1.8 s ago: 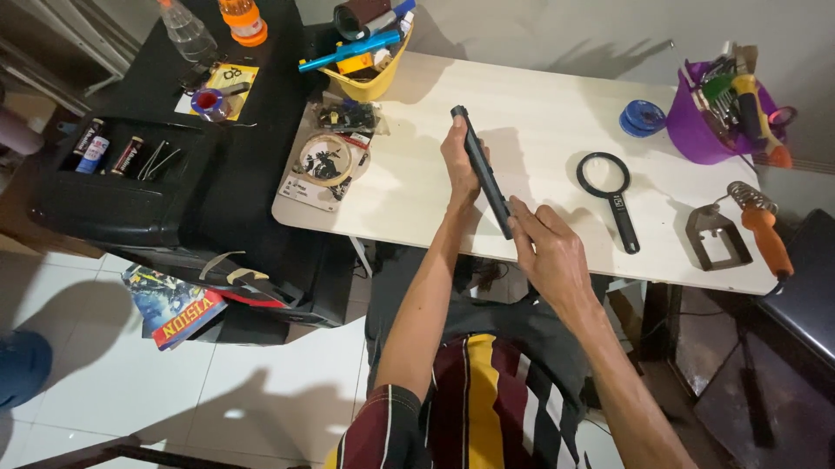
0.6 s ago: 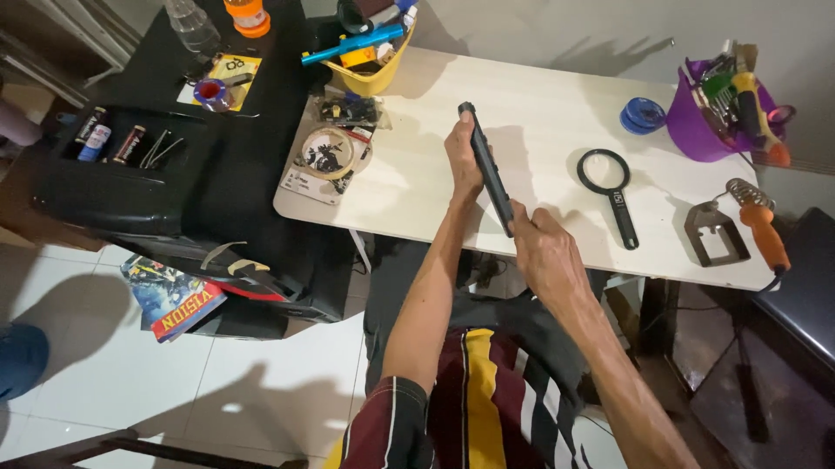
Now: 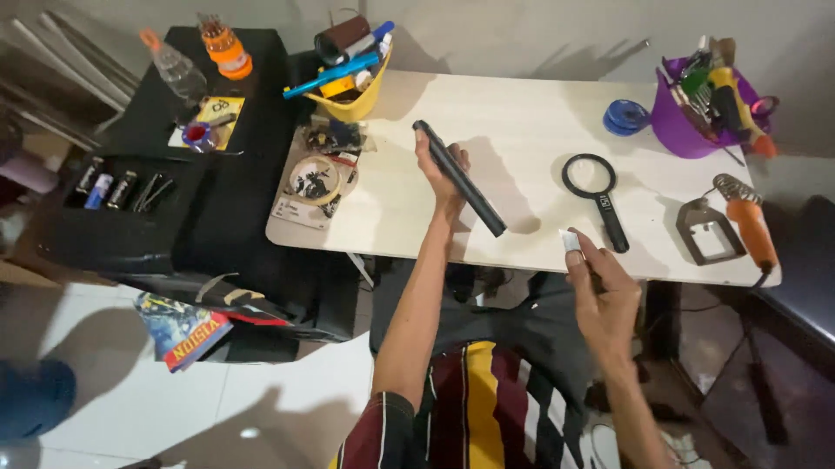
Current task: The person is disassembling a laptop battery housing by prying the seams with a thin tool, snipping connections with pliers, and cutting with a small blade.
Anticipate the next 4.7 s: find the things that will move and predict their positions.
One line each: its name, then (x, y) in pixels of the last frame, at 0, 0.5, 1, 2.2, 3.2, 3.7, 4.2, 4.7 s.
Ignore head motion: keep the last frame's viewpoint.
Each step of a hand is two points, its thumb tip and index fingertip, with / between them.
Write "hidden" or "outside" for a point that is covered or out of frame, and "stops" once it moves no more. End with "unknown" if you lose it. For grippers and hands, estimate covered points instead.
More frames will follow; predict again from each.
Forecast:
black laptop battery: (461, 179) (486, 228) (538, 257) (490, 224) (490, 226) stops
thin metal pry tool: (573, 245) hidden hidden (550, 208) (527, 224) stops
left hand: (413, 129)/(440, 149) (429, 213)/(452, 180) (450, 270)/(475, 232) (489, 176)/(492, 196) (489, 176)/(496, 197) (497, 179)/(496, 174) stops
right hand: (570, 256)/(573, 235) (570, 232)/(560, 242) (651, 202)/(645, 205) (553, 212)/(546, 210) (531, 227)/(529, 213) stops

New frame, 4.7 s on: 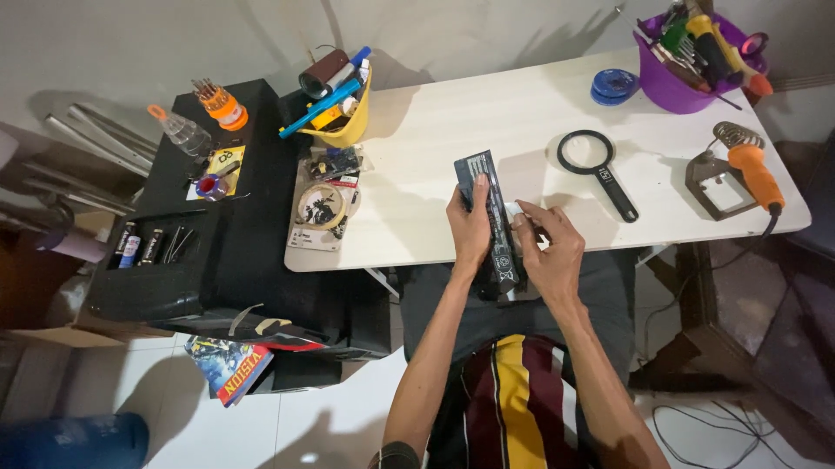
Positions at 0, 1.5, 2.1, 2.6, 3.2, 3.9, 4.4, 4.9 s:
thin metal pry tool: (518, 212) (517, 214) (521, 221) (518, 218) (525, 244) (530, 271) (531, 281) (558, 273)
left hand: (482, 176)/(488, 174) (482, 177)/(485, 177) (487, 178)/(488, 176) (484, 175)/(490, 180) (488, 178)/(489, 177) (500, 174)/(472, 173) (493, 175)/(482, 169) (475, 179)/(471, 178)
right hand: (522, 216)/(519, 202) (519, 216)/(516, 205) (521, 229)/(518, 212) (519, 225)/(519, 221) (527, 256)/(528, 245) (527, 280)/(529, 272) (529, 290)/(528, 291) (558, 284)/(556, 271)

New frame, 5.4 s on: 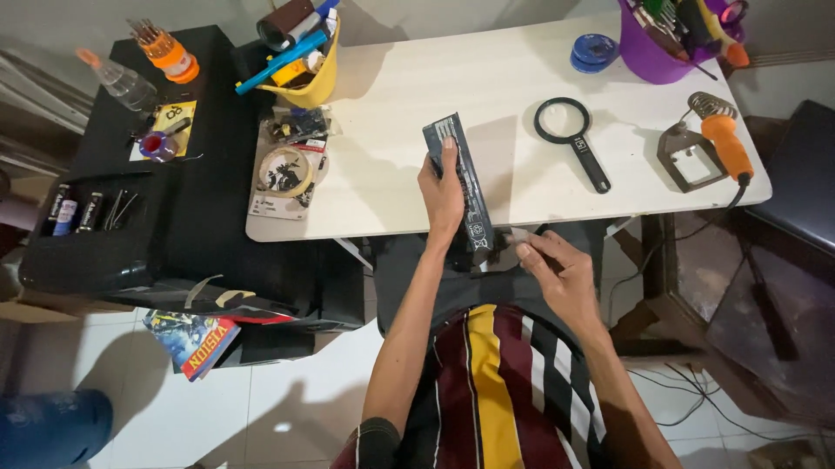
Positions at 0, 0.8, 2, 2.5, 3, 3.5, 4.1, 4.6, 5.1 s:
thin metal pry tool: (522, 237) (507, 203) (490, 190) (491, 188) (500, 212) (505, 238) (522, 257) (494, 196) (480, 184)
left hand: (449, 143)/(461, 158) (449, 145)/(462, 159) (447, 138)/(459, 144) (452, 137)/(464, 150) (460, 140)/(462, 146) (460, 144)/(455, 141) (445, 147)/(445, 148) (444, 144)/(458, 153) (448, 140)/(451, 134)
right hand: (519, 247)/(519, 238) (503, 216)/(509, 203) (487, 200)/(489, 188) (492, 198)/(491, 183) (499, 223)/(495, 216) (505, 252)/(503, 242) (526, 275)/(522, 272) (493, 208)/(493, 195) (482, 195)/(480, 184)

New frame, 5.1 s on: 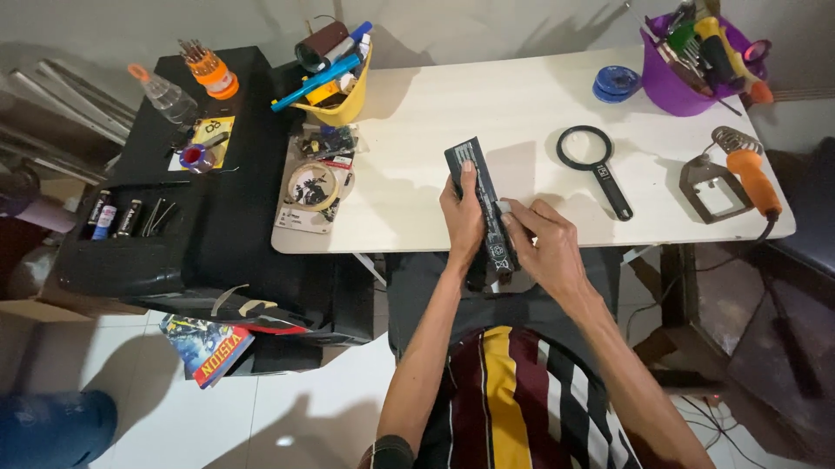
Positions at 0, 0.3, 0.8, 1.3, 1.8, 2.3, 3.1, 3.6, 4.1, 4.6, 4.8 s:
thin metal pry tool: (505, 208) (504, 205) (505, 204) (506, 203) (507, 202) (515, 227) (522, 263) (550, 238) (503, 205) stops
left hand: (475, 165)/(476, 158) (470, 161)/(485, 181) (473, 165)/(483, 167) (470, 158)/(484, 183) (473, 156)/(483, 183) (473, 166)/(486, 181) (477, 170)/(487, 186) (466, 175)/(476, 175) (468, 163)/(484, 172) (468, 164)/(483, 184) (468, 163)/(484, 185)
right hand: (507, 219)/(505, 208) (505, 216)/(504, 202) (504, 214)/(503, 201) (505, 213)/(505, 200) (511, 213)/(510, 201) (522, 238)/(511, 232) (524, 276)/(522, 277) (548, 253)/(548, 239) (504, 213)/(504, 202) stops

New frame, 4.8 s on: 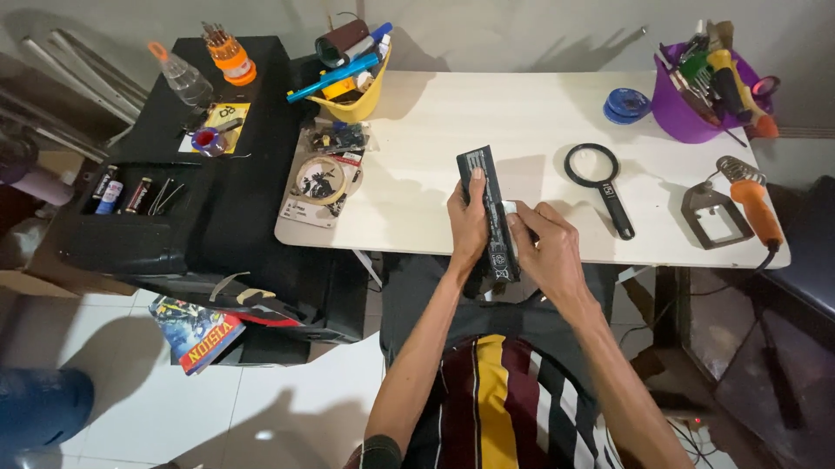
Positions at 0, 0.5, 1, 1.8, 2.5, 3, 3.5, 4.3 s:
thin metal pry tool: (510, 208) (511, 209) (511, 208) (514, 218) (516, 220) (517, 227) (523, 255) (583, 266)
right hand: (512, 219)/(513, 208) (514, 218)/(514, 204) (513, 218)/(512, 206) (516, 231)/(515, 215) (519, 226)/(522, 230) (519, 233)/(519, 240) (526, 261)/(526, 273) (588, 279)/(592, 288)

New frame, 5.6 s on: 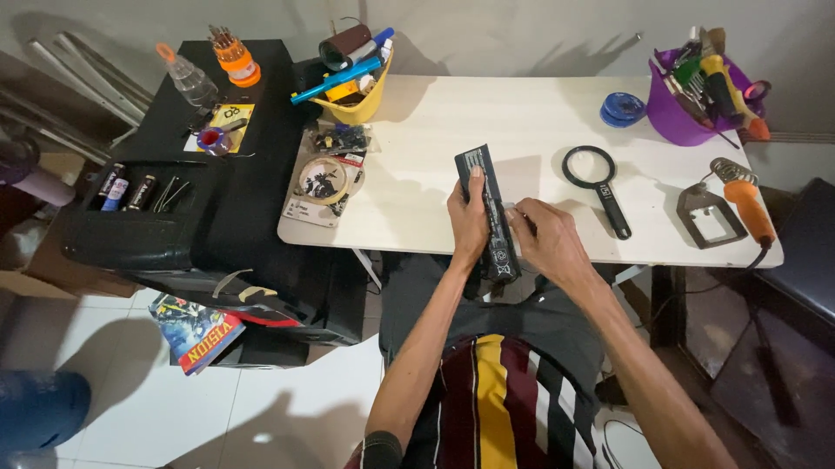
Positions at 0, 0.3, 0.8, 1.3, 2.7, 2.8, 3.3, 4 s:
thin metal pry tool: (510, 207) (509, 207) (510, 205) (509, 205) (546, 221) (555, 219) (589, 242) (604, 238)
left hand: (480, 167)/(493, 189) (481, 169)/(493, 191) (479, 169)/(492, 190) (481, 168)/(491, 191) (500, 165)/(488, 184) (505, 168)/(486, 182) (510, 183)/(479, 174) (505, 187)/(469, 188)
right hand: (513, 215)/(515, 224) (513, 214)/(518, 225) (512, 210)/(518, 226) (512, 213)/(518, 226) (548, 226)/(536, 240) (558, 225)/(543, 239) (601, 225)/(580, 239) (607, 231)/(597, 244)

